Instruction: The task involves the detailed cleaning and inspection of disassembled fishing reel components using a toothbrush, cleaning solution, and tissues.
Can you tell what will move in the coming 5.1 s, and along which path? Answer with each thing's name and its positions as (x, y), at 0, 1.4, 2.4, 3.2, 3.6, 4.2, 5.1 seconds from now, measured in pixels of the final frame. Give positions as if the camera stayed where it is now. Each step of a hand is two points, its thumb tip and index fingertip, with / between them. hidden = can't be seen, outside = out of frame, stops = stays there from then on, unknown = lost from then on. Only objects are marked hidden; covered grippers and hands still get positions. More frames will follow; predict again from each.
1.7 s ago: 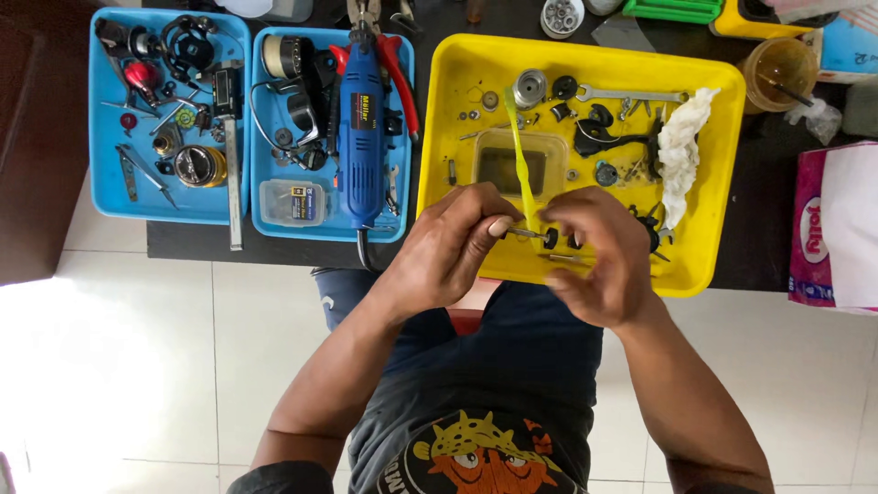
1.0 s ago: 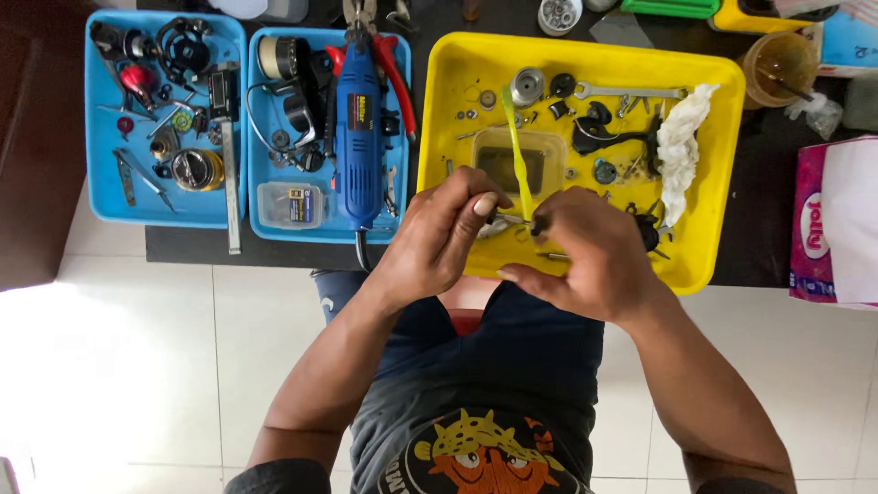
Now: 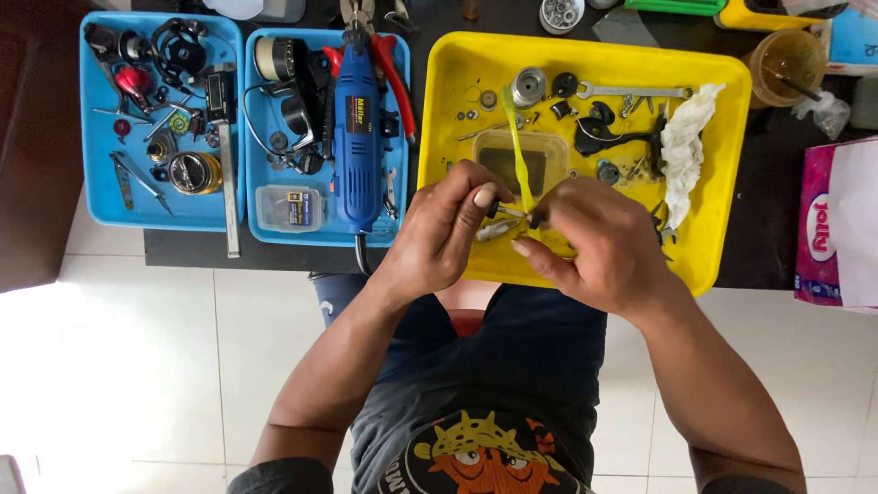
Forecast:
left hand: (485, 191)/(510, 198) (492, 203)/(511, 204) (494, 197)/(494, 194) (494, 191)/(490, 191) (499, 201)/(497, 200) (496, 192)/(494, 191) (478, 189)/(501, 193)
right hand: (514, 247)/(528, 210) (533, 249)/(533, 212) (487, 314)/(527, 211) (481, 323)/(523, 204) (480, 298)/(522, 171) (487, 307)/(525, 194) (520, 307)/(547, 197)

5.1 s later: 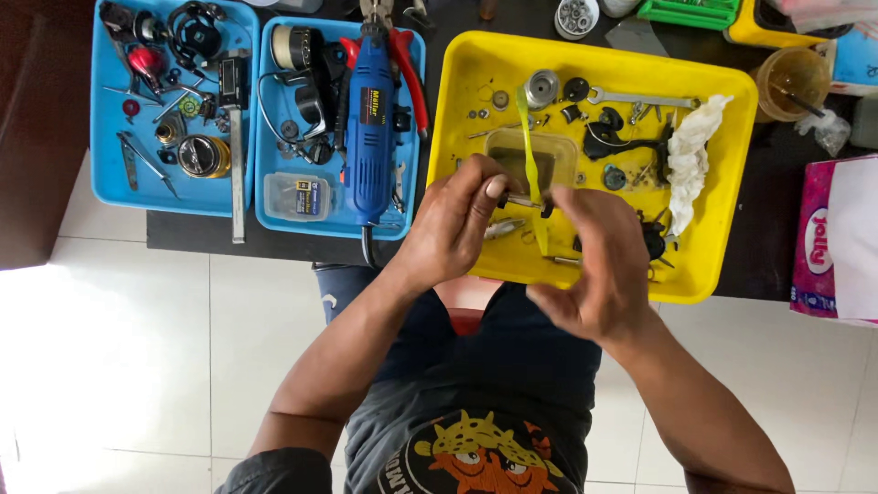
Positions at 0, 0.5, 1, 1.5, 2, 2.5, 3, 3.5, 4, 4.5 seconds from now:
right hand: (531, 301)/(561, 193) (555, 295)/(555, 192) (558, 283)/(558, 186) (558, 220)/(552, 202) (543, 244)/(569, 160) (510, 274)/(534, 197) (539, 266)/(552, 213) (565, 196)/(543, 220) (550, 194)/(540, 209) (550, 210)/(547, 193)

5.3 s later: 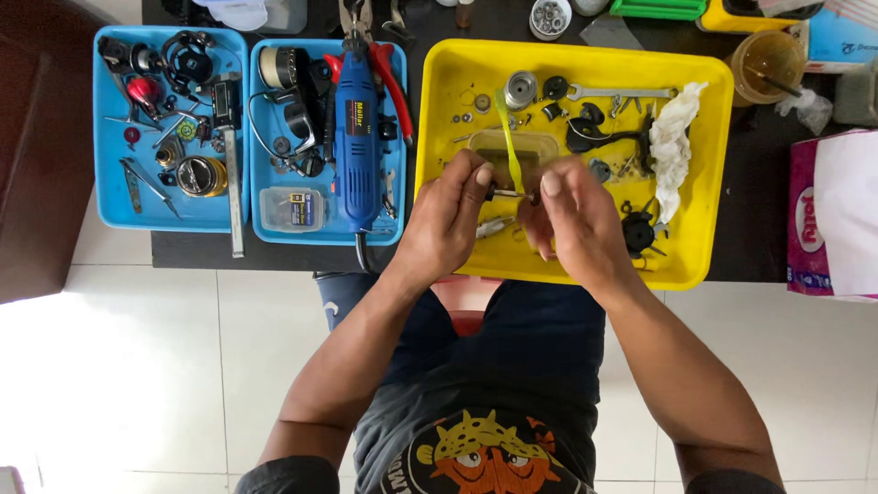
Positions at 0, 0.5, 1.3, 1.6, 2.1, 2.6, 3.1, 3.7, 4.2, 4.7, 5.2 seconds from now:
yellow-green toothbrush: (514, 167) (514, 167) (514, 174) (545, 156) (615, 150) (621, 164) (625, 166) (623, 165) (625, 165) (621, 170) (604, 195)
black reel handle with metal shaft: (492, 191) (480, 180) (453, 156) (469, 183) (508, 164) (511, 163) (523, 176) hidden hidden hidden (505, 169)
small black handle screw cap: (532, 196) (557, 180) hidden hidden hidden hidden hidden hidden hidden hidden hidden
left hand: (483, 169)/(498, 182) (472, 163)/(485, 171) (467, 166)/(467, 147) (462, 181)/(472, 160) (498, 169)/(511, 147) (502, 163)/(508, 148) (504, 165)/(515, 153) (499, 177)/(498, 171) (493, 174)/(495, 181) (497, 171)/(495, 177) (517, 177)/(516, 160)
right hand: (538, 194)/(533, 182) (559, 192)/(559, 164) (514, 210)/(542, 181) (543, 202)/(557, 166) (603, 220)/(627, 185) (615, 233)/(637, 197) (621, 237)/(644, 199) (622, 238)/(649, 199) (621, 237)/(649, 199) (620, 238)/(648, 201) (627, 238)/(625, 212)

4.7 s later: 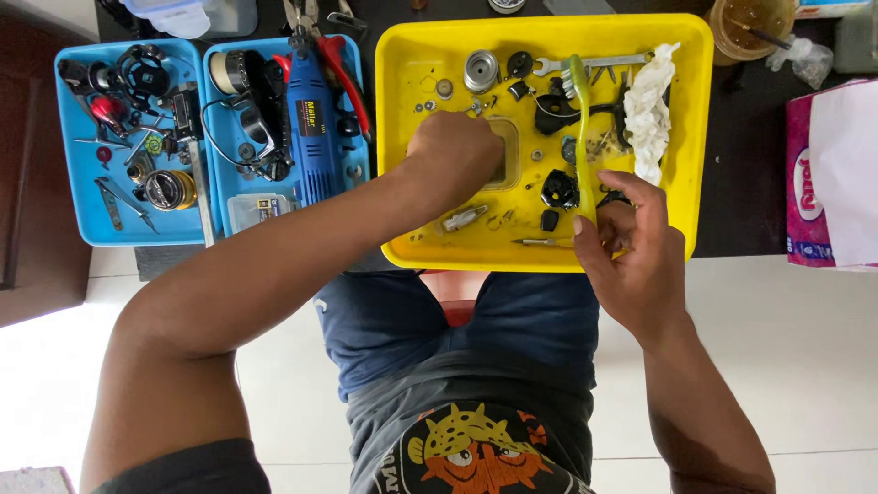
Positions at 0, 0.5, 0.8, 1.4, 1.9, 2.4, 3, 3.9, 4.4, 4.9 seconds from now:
yellow-green toothbrush: (580, 147) (567, 175) (542, 192) (541, 193) (536, 188) (524, 188) (514, 188) (515, 195) (549, 176) (499, 148)
black reel handle with metal shaft: hidden (456, 158) (445, 163) (445, 164) (445, 170) (452, 155) (432, 154) (409, 128) (396, 138) (399, 164)
left hand: (464, 156)/(462, 163) (469, 165)/(466, 147) (455, 174)/(457, 148) (455, 179)/(450, 158) (446, 177)/(428, 172) (444, 161)/(438, 159) (417, 132)/(421, 107) (387, 156)/(394, 119) (382, 165)/(387, 131) (382, 180)/(388, 150)
right hand: (583, 221)/(608, 179) (590, 220)/(588, 192) (574, 228)/(577, 205) (575, 224)/(575, 206) (560, 222)/(563, 206) (548, 209)/(554, 194) (537, 205)/(539, 189) (533, 218)/(534, 197) (558, 201)/(562, 186) (505, 158)/(507, 137)

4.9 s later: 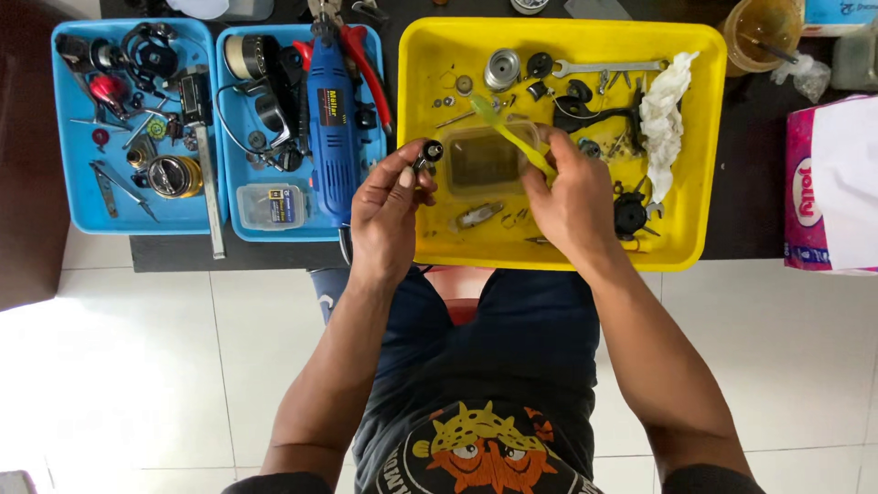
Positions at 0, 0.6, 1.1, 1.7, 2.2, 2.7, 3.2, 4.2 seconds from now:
yellow-green toothbrush: (524, 147) (543, 150) (578, 158) (610, 136) (648, 140) (641, 155) (620, 154) (611, 163)
black reel handle with metal shaft: (425, 158) (425, 152) (482, 157) (583, 139) (600, 152) (599, 179) (593, 186) (582, 201)
clear plastic tub of cleaning solution: (491, 156) (499, 174) (495, 165) (498, 168) (503, 172) (512, 185) (511, 197) (518, 246)
left hand: (407, 174)/(415, 144) (401, 177)/(390, 140) (453, 183)/(451, 153) (459, 149)/(460, 120) (461, 159)/(464, 154) (458, 180)/(459, 178) (461, 193)/(459, 184) (537, 221)/(539, 183)
right hand: (530, 156)/(532, 136) (540, 168)/(540, 147) (548, 169)/(547, 149) (578, 160)/(584, 163) (576, 160)/(584, 174) (569, 192)/(581, 189) (566, 193)/(563, 200) (551, 208)/(568, 228)

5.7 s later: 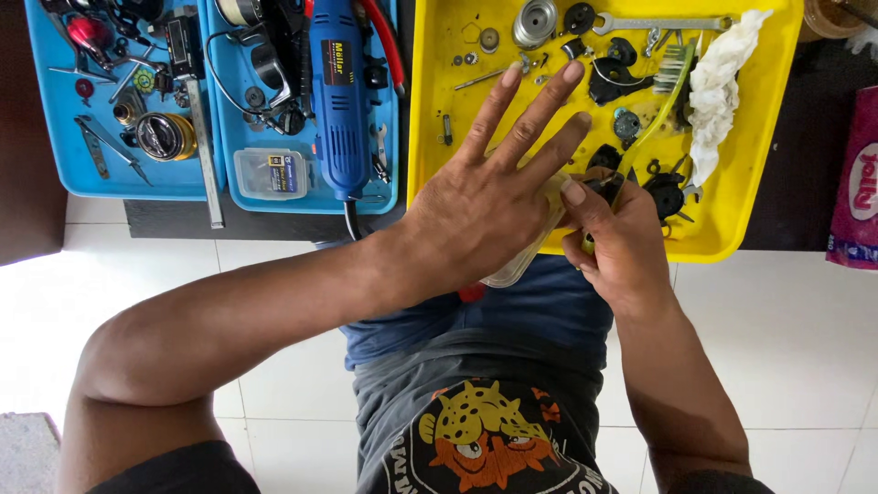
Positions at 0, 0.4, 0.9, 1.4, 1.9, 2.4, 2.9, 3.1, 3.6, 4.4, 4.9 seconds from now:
yellow-green toothbrush: (642, 140) (650, 141) (702, 138) (696, 145) (689, 142) (679, 142) (690, 141) (674, 138) (695, 151) (699, 164) (704, 167)
black reel handle with metal shaft: (606, 184) (622, 182) (669, 159) (661, 165) (653, 167) (644, 169) (656, 161) (641, 163) (642, 178) (642, 188) (644, 190)
clear plastic tub of cleaning solution: (531, 231) (531, 207) (567, 139) (559, 149) (550, 153) (544, 153) (555, 122) (541, 124) (530, 137) (533, 130) (533, 130)
left hand: (564, 200)/(583, 131) (549, 183)/(527, 188) (521, 128)/(533, 115) (543, 148)/(548, 123) (543, 139)/(543, 107) (530, 131)/(539, 79) (490, 137)/(495, 89) (482, 130)/(497, 84) (489, 120)/(511, 72) (445, 153)/(456, 115) (436, 123)/(447, 73)
right hand: (567, 186)/(572, 191) (581, 181)/(587, 206) (636, 148)/(621, 150) (628, 153)/(613, 144) (618, 155)/(602, 147) (611, 156)/(594, 159) (621, 143)/(603, 145) (602, 149)/(597, 160) (609, 172)/(600, 155) (607, 188)/(607, 169) (615, 190)/(613, 176)

